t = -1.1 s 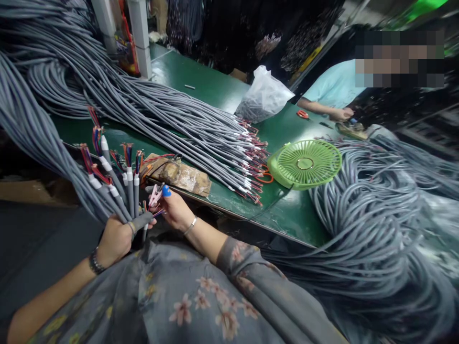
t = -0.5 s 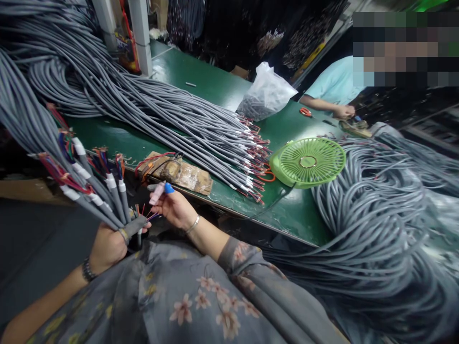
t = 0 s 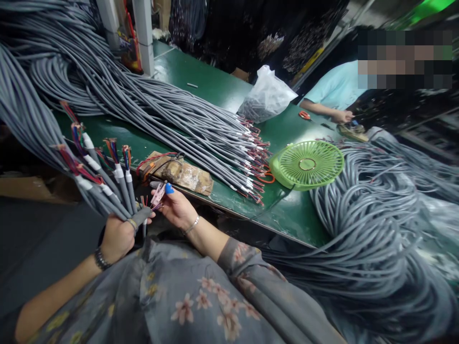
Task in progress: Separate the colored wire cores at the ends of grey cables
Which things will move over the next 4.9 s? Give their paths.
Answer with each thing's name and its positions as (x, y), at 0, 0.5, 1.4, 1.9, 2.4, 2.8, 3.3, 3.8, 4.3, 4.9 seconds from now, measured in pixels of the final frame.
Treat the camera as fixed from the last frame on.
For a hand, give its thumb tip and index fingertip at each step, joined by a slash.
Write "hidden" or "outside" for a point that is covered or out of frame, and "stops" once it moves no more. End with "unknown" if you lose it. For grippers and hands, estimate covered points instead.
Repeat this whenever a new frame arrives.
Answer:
bundle of grey cables: (115, 199) (115, 200) (116, 203) (108, 204) (105, 204) (105, 202) (121, 193) (113, 201) (117, 197) (117, 208)
right hand: (159, 178)/(154, 190) (148, 207)/(154, 211) (145, 218)/(152, 215) (137, 215)/(150, 214) (140, 217)/(152, 216) (158, 193)/(157, 208) (161, 174)/(152, 192) (159, 179)/(154, 195) (159, 178)/(153, 193) (143, 221)/(153, 216)

